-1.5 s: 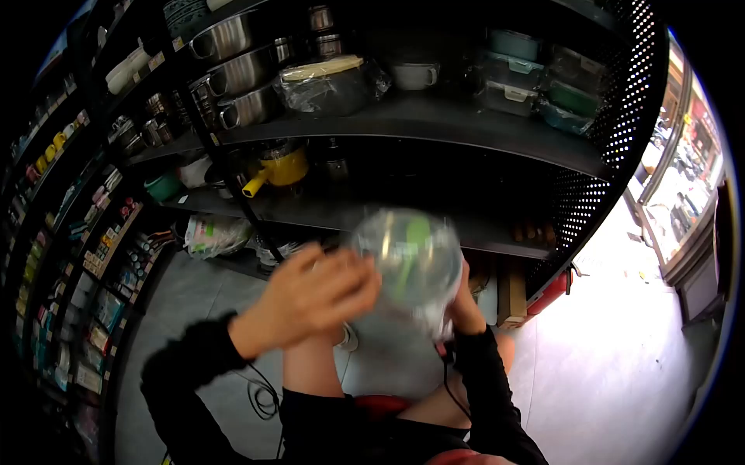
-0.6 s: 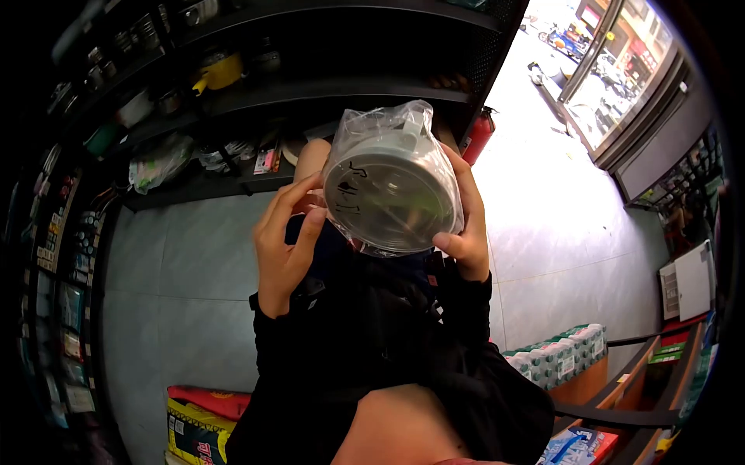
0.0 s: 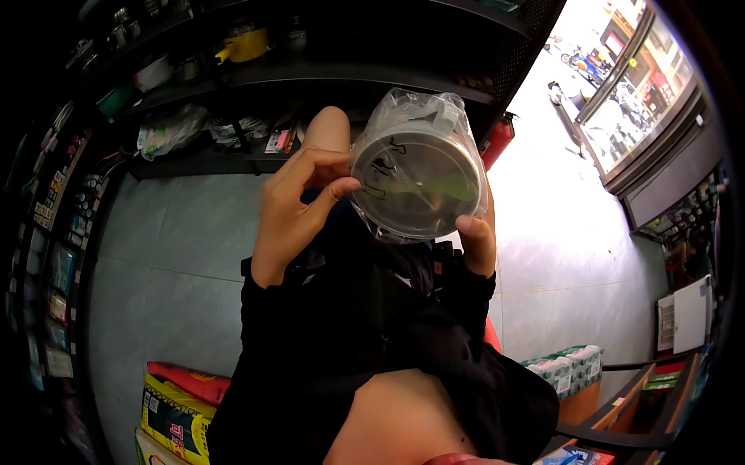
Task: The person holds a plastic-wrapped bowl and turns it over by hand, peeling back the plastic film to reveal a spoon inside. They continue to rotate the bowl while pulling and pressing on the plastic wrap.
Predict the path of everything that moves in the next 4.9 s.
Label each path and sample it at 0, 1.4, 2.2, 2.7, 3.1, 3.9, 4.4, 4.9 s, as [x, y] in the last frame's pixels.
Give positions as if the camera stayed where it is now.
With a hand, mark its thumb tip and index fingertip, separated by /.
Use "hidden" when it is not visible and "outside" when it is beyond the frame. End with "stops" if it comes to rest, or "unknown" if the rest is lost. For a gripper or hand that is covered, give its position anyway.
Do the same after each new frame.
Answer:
plastic-wrapped pale green lidded bowl: [418, 174] [414, 173] [452, 152] [439, 130] [480, 132] [426, 141] [387, 132] [405, 176]
left hand: [356, 180]/[347, 159] [348, 183]/[340, 168] [254, 164]/[258, 171] [374, 196]/[370, 203] [390, 181]/[386, 187] [302, 249]/[299, 255] [344, 122]/[341, 112] [356, 188]/[343, 143]
right hand: [463, 219]/[456, 140] [456, 237]/[457, 136] [485, 190]/[485, 141] [467, 147]/[453, 129] [503, 148]/[493, 133] [452, 153]/[443, 137] [421, 146]/[411, 133] [449, 228]/[446, 135]

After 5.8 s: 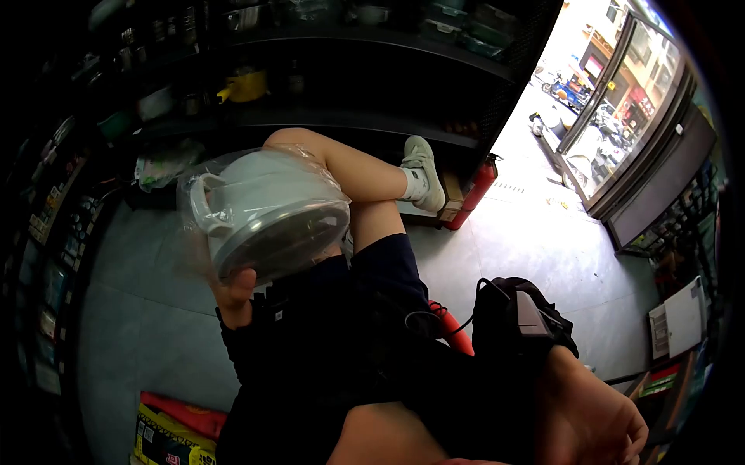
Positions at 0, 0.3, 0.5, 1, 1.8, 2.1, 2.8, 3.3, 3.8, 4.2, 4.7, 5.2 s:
plastic-wrapped pale green lidded bowl: [272, 214] [270, 214] [265, 213] [283, 214] [397, 244] [393, 249] [394, 248] [388, 250] [390, 244] [393, 242] [397, 242] [402, 241]
left hand: [243, 273]/[216, 217] [251, 273]/[207, 218] [247, 270]/[205, 220] [265, 272]/[228, 214] [286, 208]/[266, 212] [263, 215]/[245, 223] [254, 225]/[229, 238] [271, 223]/[257, 238] [281, 226]/[269, 241] [285, 226]/[273, 238] [283, 224]/[267, 238] [260, 226]/[241, 259]

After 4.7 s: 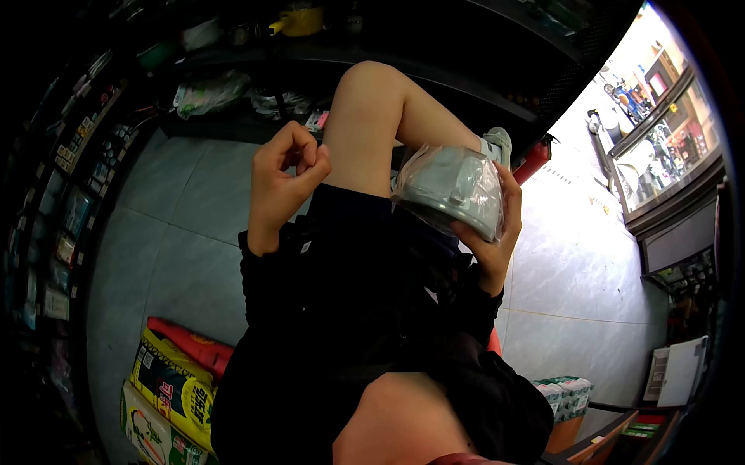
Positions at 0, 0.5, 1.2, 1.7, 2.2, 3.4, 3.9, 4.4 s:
plastic-wrapped pale green lidded bowl: [451, 193] [456, 193] [476, 190] [484, 186] [524, 192] [482, 175] [414, 178] [393, 180]
left hand: [326, 149]/[306, 162] [299, 146]/[271, 181] [292, 152]/[268, 183] [293, 152]/[269, 184] [292, 150]/[268, 181] [366, 164]/[357, 163] [341, 155]/[340, 150] [351, 161]/[363, 139]
right hand: [452, 225]/[496, 162] [458, 227]/[500, 162] [490, 223]/[521, 174] [505, 216]/[526, 175] [557, 221]/[548, 184] [523, 190]/[506, 166] [434, 191]/[453, 155] [408, 208]/[440, 152]

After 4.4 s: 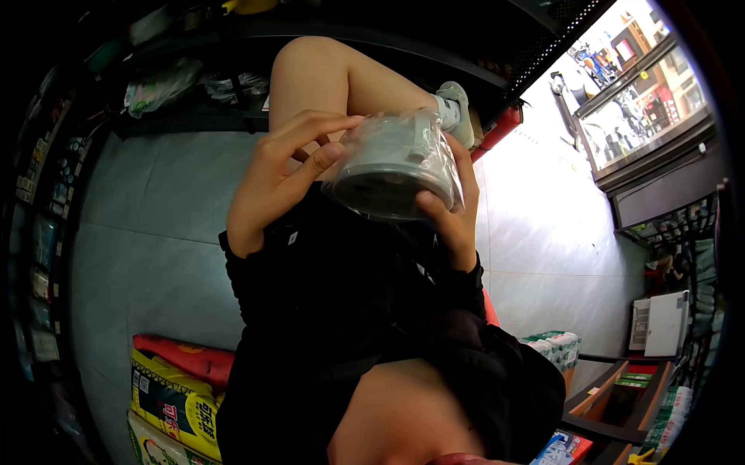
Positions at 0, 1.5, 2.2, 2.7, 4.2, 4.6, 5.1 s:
plastic-wrapped pale green lidded bowl: [395, 166] [435, 165] [439, 155] [447, 155] [459, 152] [460, 152] [462, 147]
left hand: [348, 148]/[356, 120] [385, 186]/[384, 113] [400, 192]/[408, 125] [405, 186]/[404, 165] [410, 176]/[410, 168] [415, 174]/[419, 164] [424, 169]/[413, 154]
right hand: [415, 196]/[439, 130] [449, 176]/[509, 149] [464, 178]/[451, 143] [460, 179]/[469, 140] [463, 182]/[496, 136] [466, 180]/[495, 136] [460, 178]/[501, 138]

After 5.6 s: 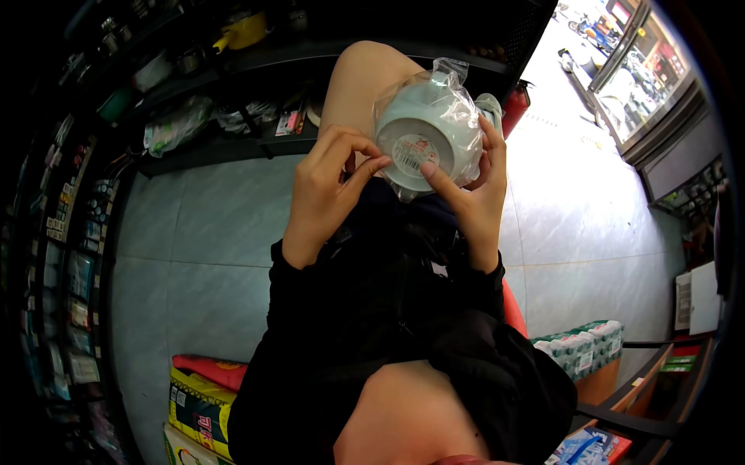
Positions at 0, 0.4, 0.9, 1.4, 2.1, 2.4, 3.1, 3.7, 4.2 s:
left hand: [388, 162]/[373, 153] [382, 157]/[367, 145] [386, 156]/[372, 146] [384, 150]/[373, 141] [383, 156]/[374, 150] [381, 156]/[377, 152] [386, 157]/[388, 141] stops

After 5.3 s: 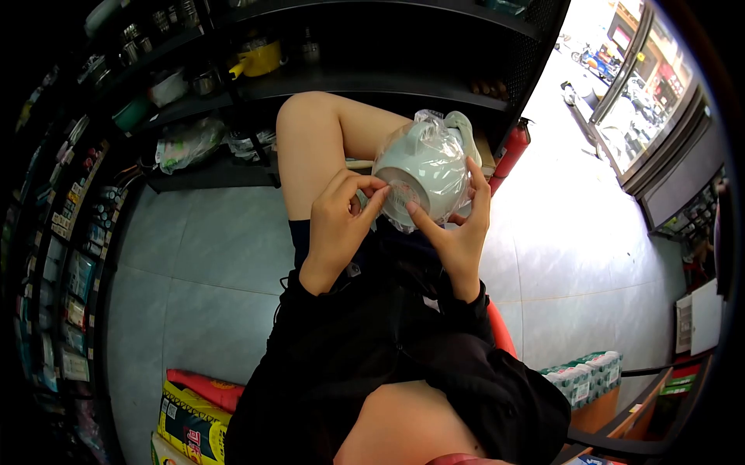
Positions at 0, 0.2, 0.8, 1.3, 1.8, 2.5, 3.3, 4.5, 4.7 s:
right hand: [413, 206]/[468, 160] [414, 207]/[469, 161] [413, 207]/[469, 165] [412, 205]/[476, 160] [422, 204]/[484, 161] [416, 205]/[483, 160] [414, 206]/[478, 163] stops

